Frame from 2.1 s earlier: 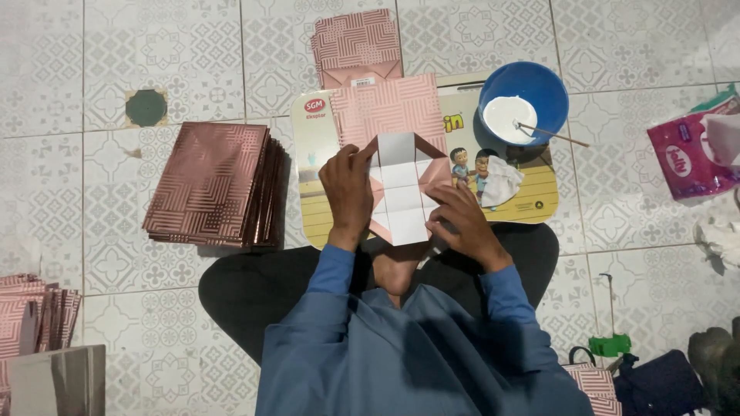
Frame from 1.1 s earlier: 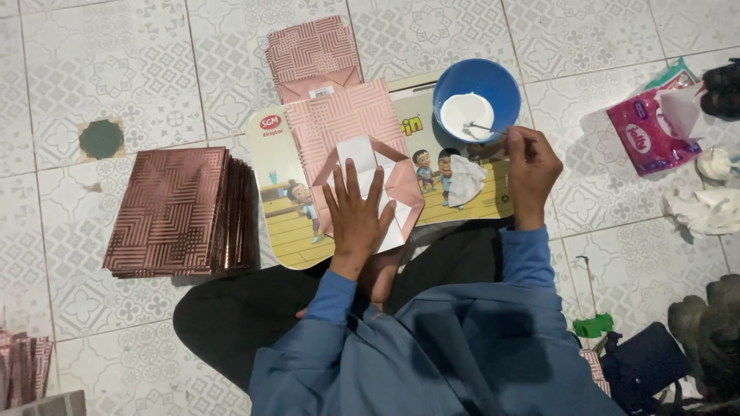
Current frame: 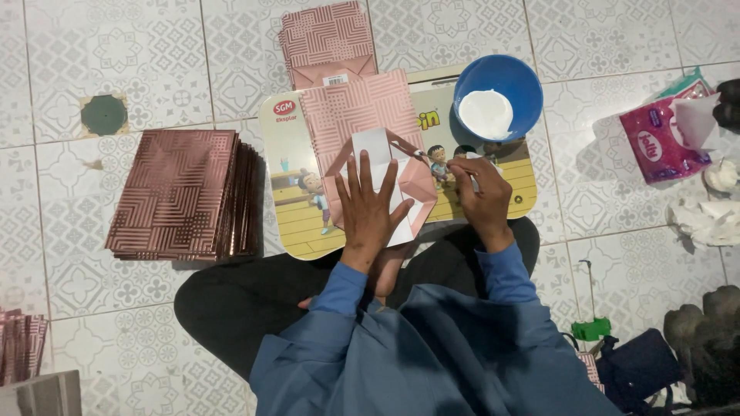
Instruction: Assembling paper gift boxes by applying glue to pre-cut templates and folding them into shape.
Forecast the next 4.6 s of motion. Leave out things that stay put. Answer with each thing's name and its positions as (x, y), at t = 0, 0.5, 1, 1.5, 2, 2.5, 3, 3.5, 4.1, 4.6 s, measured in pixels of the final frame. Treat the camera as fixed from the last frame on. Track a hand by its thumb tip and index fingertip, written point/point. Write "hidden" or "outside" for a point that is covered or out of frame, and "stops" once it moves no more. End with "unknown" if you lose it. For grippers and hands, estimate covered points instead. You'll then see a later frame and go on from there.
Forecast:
thin glue brush: (446, 168) (426, 162) (417, 157) (431, 164) (354, 174) (348, 189) (364, 164) (348, 206) (452, 218) (453, 219)
left hand: (410, 201)/(394, 163) (409, 201)/(392, 164) (409, 201)/(392, 165) (405, 202)/(389, 165) (396, 201)/(380, 179) (390, 197)/(382, 169) (395, 198)/(384, 184) (403, 202)/(395, 168) stops
right hand: (454, 165)/(451, 163) (433, 167)/(430, 163) (421, 156)/(416, 155) (445, 167)/(439, 165) (369, 173)/(365, 172) (352, 194)/(345, 191) (372, 165)/(368, 163) (353, 207)/(347, 204) (476, 213)/(469, 215) (458, 223)/(453, 220)

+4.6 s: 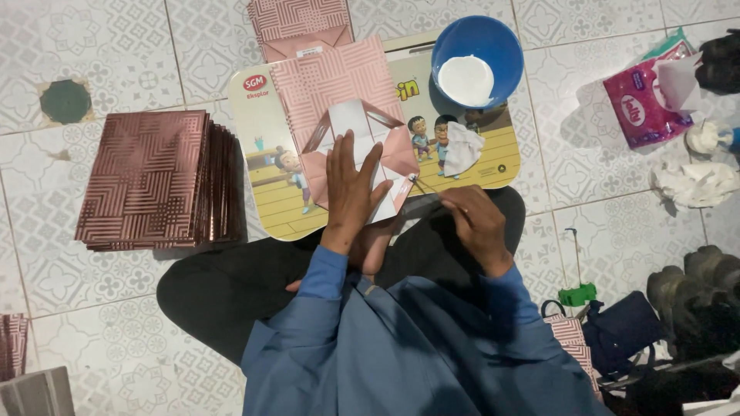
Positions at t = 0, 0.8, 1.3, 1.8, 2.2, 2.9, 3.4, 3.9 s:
thin glue brush: (439, 195) (454, 186) (410, 208) (427, 205) (412, 208) (402, 195) (381, 209) (384, 212)
left hand: (390, 182)/(379, 147) (385, 175)/(377, 145) (378, 186)/(380, 155) (377, 188)/(380, 156) (377, 187)/(380, 156) (350, 192)/(372, 159) stops
right hand: (444, 198)/(439, 196) (476, 191)/(467, 184) (427, 202)/(421, 197) (446, 203)/(437, 197) (423, 205)/(414, 200) (428, 190)/(420, 188) (378, 214)/(372, 211) (383, 217)/(377, 213)

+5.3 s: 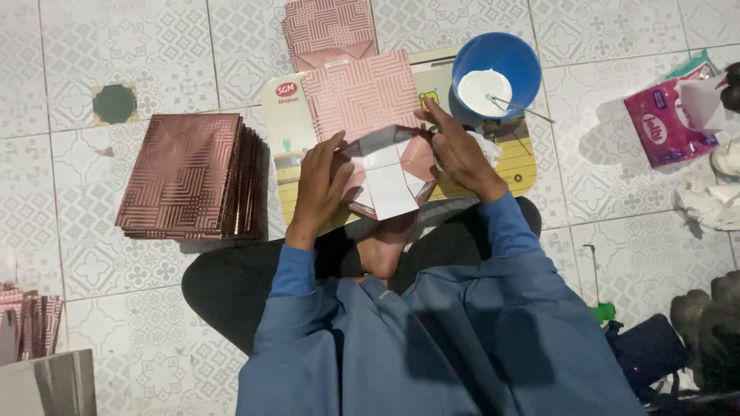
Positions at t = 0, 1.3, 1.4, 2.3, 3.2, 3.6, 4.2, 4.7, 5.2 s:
pink patterned paper gift bag: (370, 131) (371, 107) (370, 104) (378, 112) (375, 118) (371, 109) (369, 118) (357, 130) (357, 130)
left hand: (349, 165)/(345, 134) (383, 164)/(375, 137) (383, 163)/(372, 135) (383, 156)/(373, 129) (382, 163)/(359, 132) (370, 150)/(350, 123) (346, 151)/(314, 125) (148, 209)/(133, 203) (120, 205)/(113, 201)
right hand: (439, 136)/(428, 97) (394, 153)/(388, 127) (392, 152)/(387, 121) (391, 152)/(390, 118) (396, 152)/(417, 106) (388, 136)/(391, 102) (390, 136)/(411, 88) (246, 185)/(217, 172) (218, 163)/(197, 161)

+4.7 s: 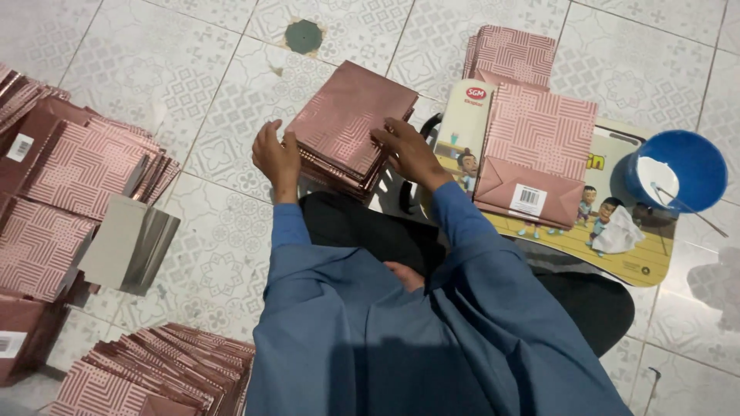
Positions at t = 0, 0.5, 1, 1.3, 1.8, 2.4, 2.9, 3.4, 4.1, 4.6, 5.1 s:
pink patterned paper gift bag: (350, 118) (350, 110) (546, 122) (541, 150) (541, 159) (544, 169) (534, 163) stops
thin glue brush: (690, 211) (690, 211) (690, 211) (690, 211) (690, 211) (690, 211) (677, 220) (704, 212) (599, 195) (590, 182) (591, 182)
left hand: (291, 133)/(283, 122) (290, 119)/(286, 112) (453, 167)/(448, 122) (500, 177)/(493, 140) (494, 184)/(511, 170) (524, 182)/(537, 168) (548, 212)/(551, 181) (552, 213)/(554, 180) stops
right hand: (386, 155)/(373, 131) (393, 125)/(382, 115) (667, 121)/(662, 102) (617, 148)/(631, 128) (548, 223)/(564, 198) (545, 256)/(549, 242) (705, 231)/(713, 220) outside (631, 197)/(627, 190) (615, 181)/(610, 177) (624, 186)/(619, 180)

